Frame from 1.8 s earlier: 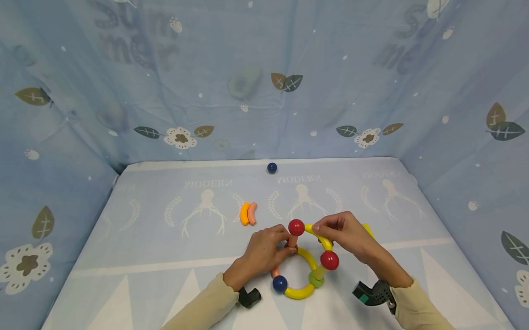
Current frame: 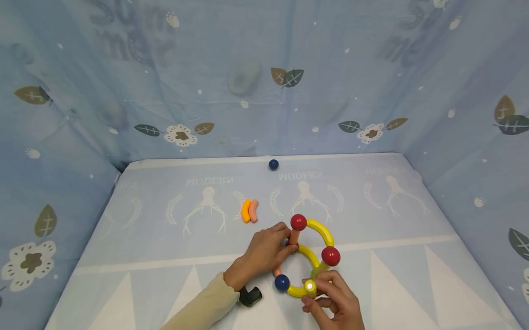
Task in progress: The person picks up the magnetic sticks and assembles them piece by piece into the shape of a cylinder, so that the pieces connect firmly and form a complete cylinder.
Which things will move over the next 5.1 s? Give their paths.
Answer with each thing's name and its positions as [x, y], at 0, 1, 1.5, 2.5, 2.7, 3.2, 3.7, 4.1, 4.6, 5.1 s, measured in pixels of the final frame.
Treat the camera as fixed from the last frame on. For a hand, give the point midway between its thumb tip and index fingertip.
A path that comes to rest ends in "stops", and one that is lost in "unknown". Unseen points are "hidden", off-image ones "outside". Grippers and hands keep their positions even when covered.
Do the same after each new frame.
yellow straight magnetic stick: [310, 288] [284, 280] stops
dark blue magnetic ball: [274, 164] [274, 164] [274, 164] [276, 167] [274, 173] [275, 183] [280, 254] [287, 276] [287, 267] [287, 267]
left hand: [293, 248] [293, 248] [293, 249] [276, 166] [274, 174] [279, 186] [285, 260] [294, 287] [294, 276] [276, 227]
right hand: [303, 289] [296, 288] [311, 269] stops

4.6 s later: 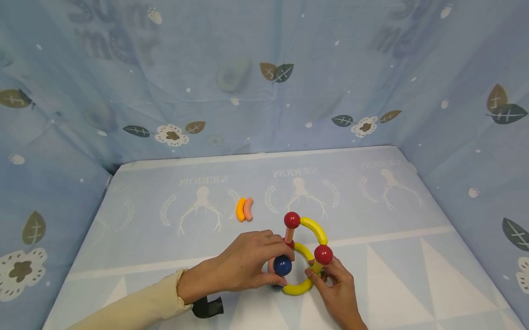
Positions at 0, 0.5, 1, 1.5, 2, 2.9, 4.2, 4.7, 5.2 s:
pink curved magnetic stick: [247, 209] [249, 206] [250, 204] [262, 215] [272, 237] [278, 229] stops
orange curved magnetic stick: [240, 209] [240, 209] [240, 209] [240, 209] [240, 209] [240, 209] [315, 272] [313, 273] [311, 277]
left hand: [288, 275] [269, 225] [247, 212] [265, 217] [275, 239] [250, 212] [314, 276] [308, 275] [304, 272]

